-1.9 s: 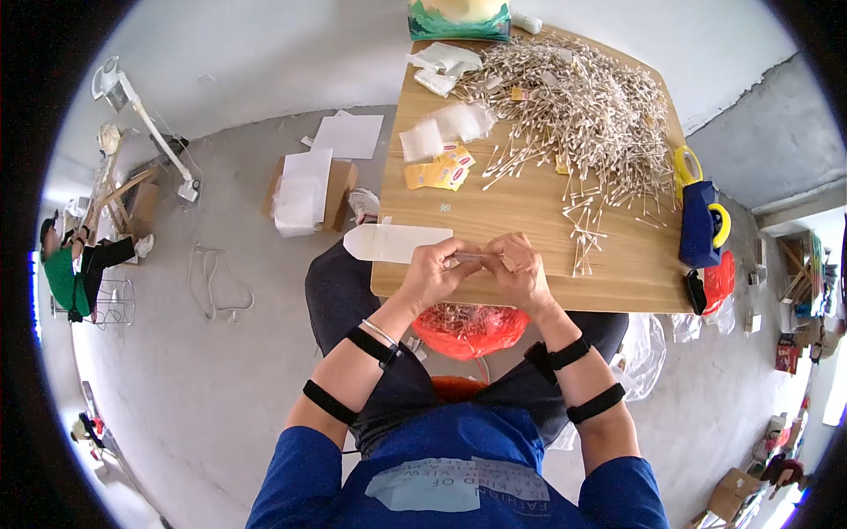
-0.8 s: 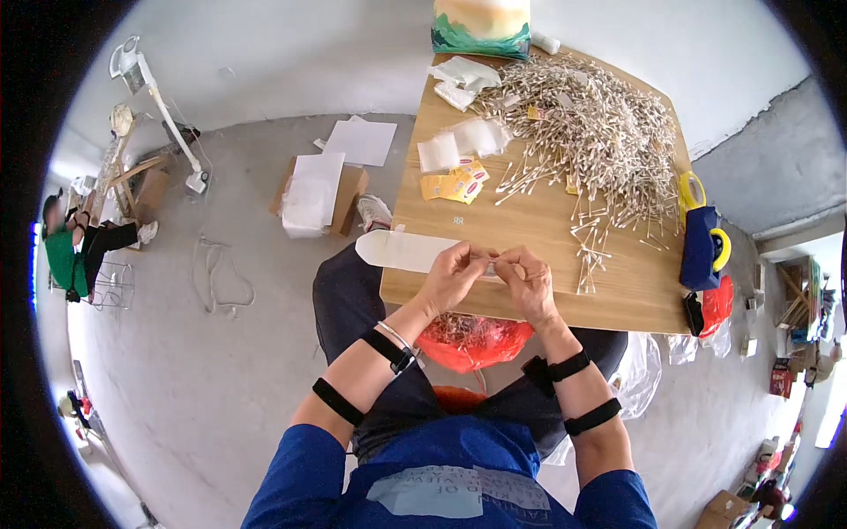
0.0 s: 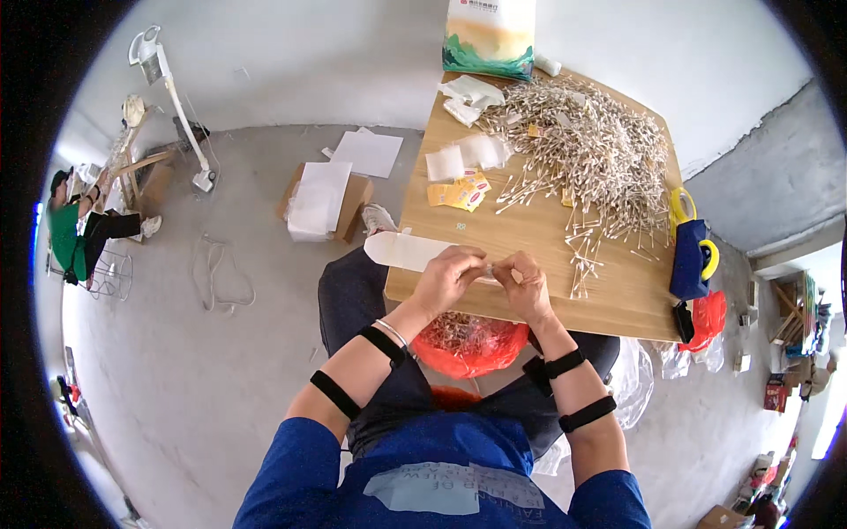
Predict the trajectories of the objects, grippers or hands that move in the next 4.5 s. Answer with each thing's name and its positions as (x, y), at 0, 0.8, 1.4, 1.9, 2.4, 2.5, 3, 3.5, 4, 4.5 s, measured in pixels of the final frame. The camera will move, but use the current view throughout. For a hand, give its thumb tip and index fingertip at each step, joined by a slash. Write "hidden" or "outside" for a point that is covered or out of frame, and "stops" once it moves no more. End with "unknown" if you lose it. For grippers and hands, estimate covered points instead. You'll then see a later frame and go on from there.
left hand: (481, 272)/(481, 263) (481, 289)/(488, 275) (482, 269)/(478, 260) (481, 268)/(480, 262) (484, 264)/(486, 257) (488, 270)/(490, 261) (486, 268)/(489, 260) (488, 270)/(490, 264) (490, 287)/(490, 272) (479, 282)/(480, 273)
right hand: (494, 272)/(498, 268) (503, 288)/(497, 273) (500, 274)/(500, 265) (500, 272)/(501, 267) (507, 272)/(508, 267) (505, 272)/(506, 268) (506, 273)/(506, 268) (497, 273)/(502, 265) (494, 287)/(495, 272) (487, 282)/(489, 270)

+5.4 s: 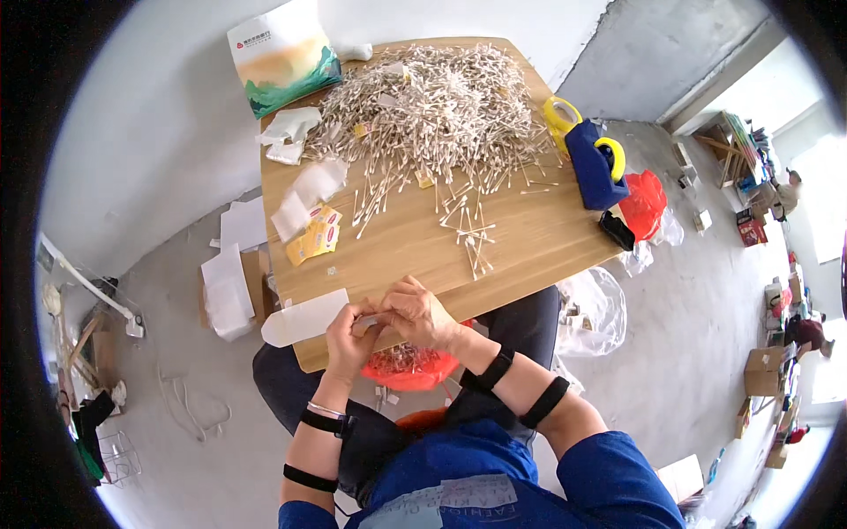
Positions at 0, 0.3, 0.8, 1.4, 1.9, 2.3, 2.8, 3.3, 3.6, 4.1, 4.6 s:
clear packet of cotton swabs: (372, 320) (370, 318) (370, 321) (376, 317) (374, 309) (378, 309) (377, 310) (379, 308) (384, 312) (380, 306) (383, 304)
left hand: (382, 321)/(372, 313) (380, 322)/(372, 308) (377, 322)/(369, 312) (376, 321)/(376, 312) (375, 309)/(380, 306) (369, 313)/(380, 303) (375, 313)/(373, 302) (373, 314)/(372, 308) (374, 323)/(375, 310) (378, 311)/(374, 296) (371, 303)/(368, 293)
right hand: (384, 318)/(384, 311) (383, 318)/(386, 310) (380, 325)/(379, 312) (383, 317)/(379, 311) (385, 312)/(385, 307) (385, 308)/(384, 305) (389, 307)/(390, 302) (395, 309)/(383, 303) (403, 315)/(387, 302) (400, 306)/(386, 292) (394, 297)/(390, 289)

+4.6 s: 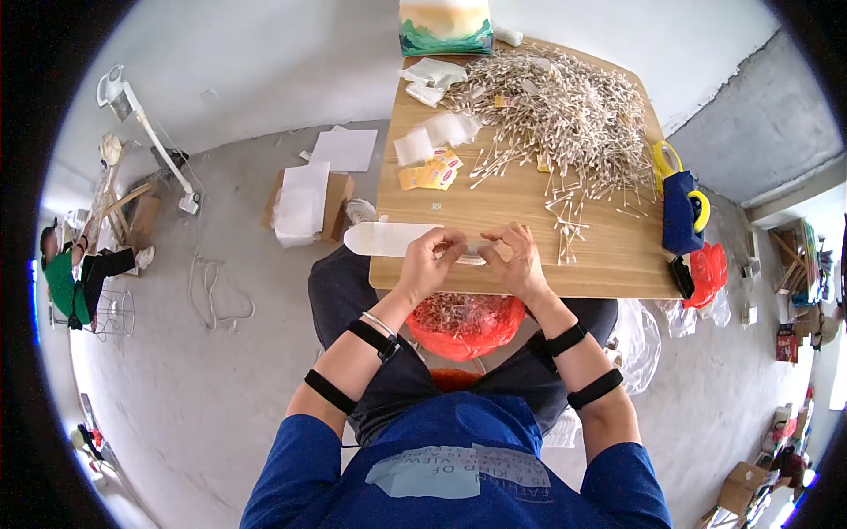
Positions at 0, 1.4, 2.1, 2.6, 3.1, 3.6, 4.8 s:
left hand: (462, 247)/(462, 238) (474, 261)/(474, 254) (466, 256)/(470, 255) (475, 263)/(475, 251) (474, 267)/(472, 256) (468, 255)/(468, 250) (464, 265)/(472, 250)

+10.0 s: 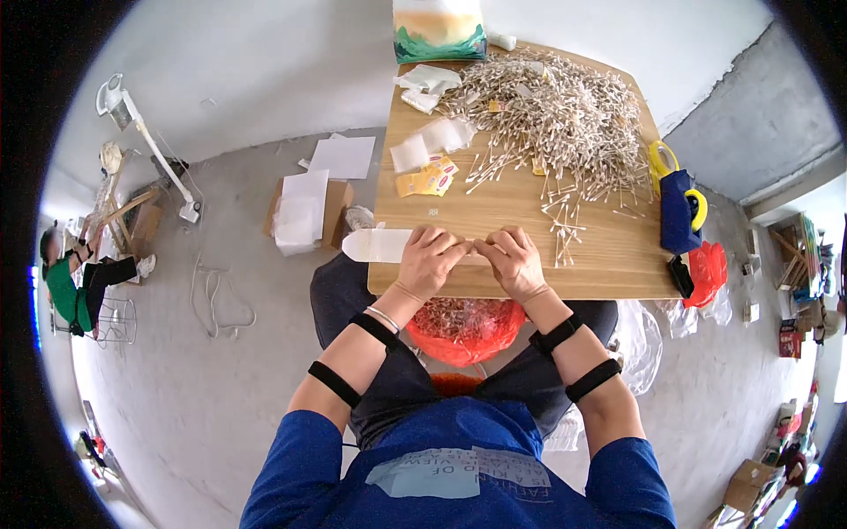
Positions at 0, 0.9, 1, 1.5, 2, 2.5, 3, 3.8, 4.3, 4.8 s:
clear packet of cotton swabs: (472, 251) (477, 264) (488, 264) (486, 307) (484, 305) (480, 303) (485, 305) (486, 284) (486, 252) (505, 280)
left hand: (461, 256)/(467, 245) (437, 239)/(440, 218) (443, 262)/(446, 227) (492, 319)/(499, 295) (503, 333)/(507, 306) (503, 333)/(507, 310) (501, 338)/(506, 307) (485, 319)/(487, 261) (521, 261)/(483, 202) (531, 282)/(530, 236)
right hand: (489, 261)/(477, 242) (485, 241)/(484, 244) (495, 238)/(487, 242) (483, 265)/(455, 263) (488, 259)/(448, 261) (486, 255)/(448, 260) (485, 260)/(450, 260) (489, 254)/(474, 264) (500, 240)/(465, 223) (534, 232)/(470, 217)

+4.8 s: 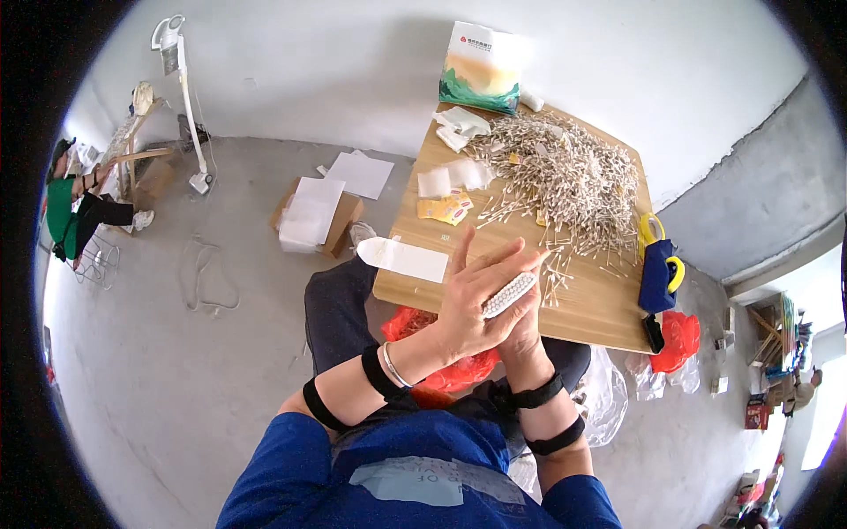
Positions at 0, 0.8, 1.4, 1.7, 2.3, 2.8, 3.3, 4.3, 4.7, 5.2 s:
clear packet of cotton swabs: (508, 294) (498, 341) (485, 340) (480, 306) (459, 282) (460, 290) stops
left hand: (532, 294)/(537, 256) (487, 358)/(516, 333) (488, 365)/(499, 350) (486, 334)/(491, 317) (462, 283)/(461, 273) (458, 294)/(462, 281) (464, 294)/(463, 283) (454, 282)/(459, 282) (460, 287)/(461, 281) (460, 287)/(458, 288)
right hand: (536, 261)/(485, 241) (461, 330)/(456, 281) (465, 319)/(446, 296) (496, 274)/(470, 274) (468, 287)/(467, 270) (470, 299)/(467, 279) (467, 294)/(468, 283) stops

